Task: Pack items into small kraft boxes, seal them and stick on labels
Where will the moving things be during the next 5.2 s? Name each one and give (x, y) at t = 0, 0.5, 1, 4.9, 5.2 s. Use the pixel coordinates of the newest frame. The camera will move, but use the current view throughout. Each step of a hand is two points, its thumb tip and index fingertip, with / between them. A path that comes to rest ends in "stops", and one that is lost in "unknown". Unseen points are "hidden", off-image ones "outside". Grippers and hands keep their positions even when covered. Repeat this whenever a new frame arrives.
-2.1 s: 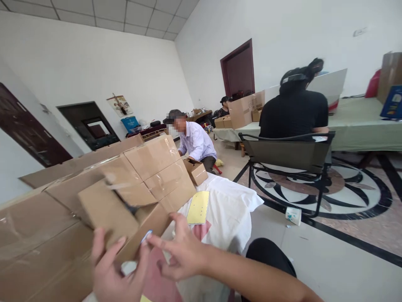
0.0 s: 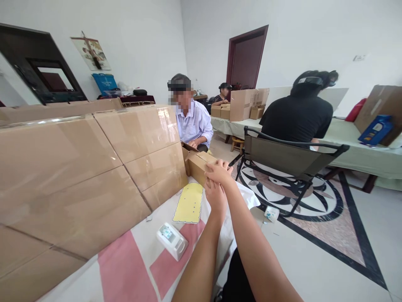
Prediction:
left hand: (217, 183)/(215, 176) (216, 184)/(215, 175) (221, 191)/(222, 181) outside outside
right hand: (206, 172)/(207, 164) (204, 174)/(204, 168) (223, 155)/(222, 151) unknown

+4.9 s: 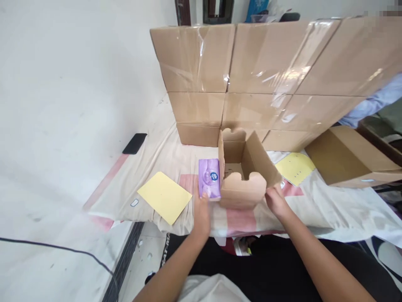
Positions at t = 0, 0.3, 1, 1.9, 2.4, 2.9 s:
purple tissue pack: (209, 179) (237, 196) (239, 196) (264, 199) (254, 201) (243, 196)
yellow label sheet: (165, 197) (165, 197) (169, 198) (238, 231) (332, 200) (304, 177)
left hand: (204, 190)/(199, 177) (244, 225)/(225, 199) (180, 217)/(173, 194) (223, 202)/(215, 193) (229, 186)/(229, 183) (226, 197)/(224, 185)

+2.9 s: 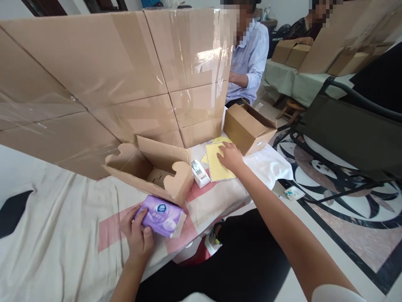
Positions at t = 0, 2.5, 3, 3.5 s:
yellow label sheet: (221, 160) (228, 148) stops
right hand: (220, 154)/(220, 147) (215, 147)/(218, 140) stops

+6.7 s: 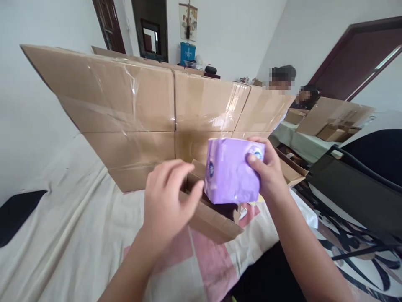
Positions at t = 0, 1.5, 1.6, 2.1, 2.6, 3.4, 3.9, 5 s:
kraft box with notched flaps: (214, 216) (201, 212) (202, 213) (206, 218) (208, 219) (205, 212) (206, 214) (200, 204)
purple tissue pack: (234, 171) (207, 217) (206, 216) (210, 222) (209, 218) (208, 211) (208, 211) hidden
left hand: (202, 191)/(194, 178) (174, 204)/(180, 182) (174, 204)/(180, 182) (179, 205)/(186, 182) (180, 205)/(188, 182) (181, 207)/(185, 193) (187, 215)/(180, 202) (204, 216)/(209, 188)
right hand: (243, 158)/(242, 145) (187, 209)/(184, 206) (187, 210)/(184, 207) (191, 215)/(191, 217) unknown

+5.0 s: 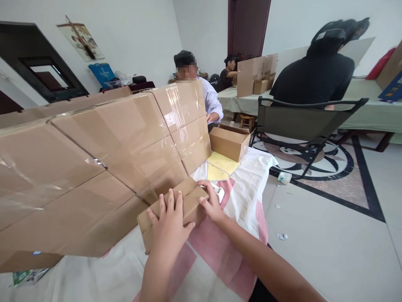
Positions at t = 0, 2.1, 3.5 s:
small white dispenser: (218, 194) hidden (217, 178)
left hand: (186, 219)/(179, 193) (185, 210)/(176, 193) (187, 210)/(174, 193)

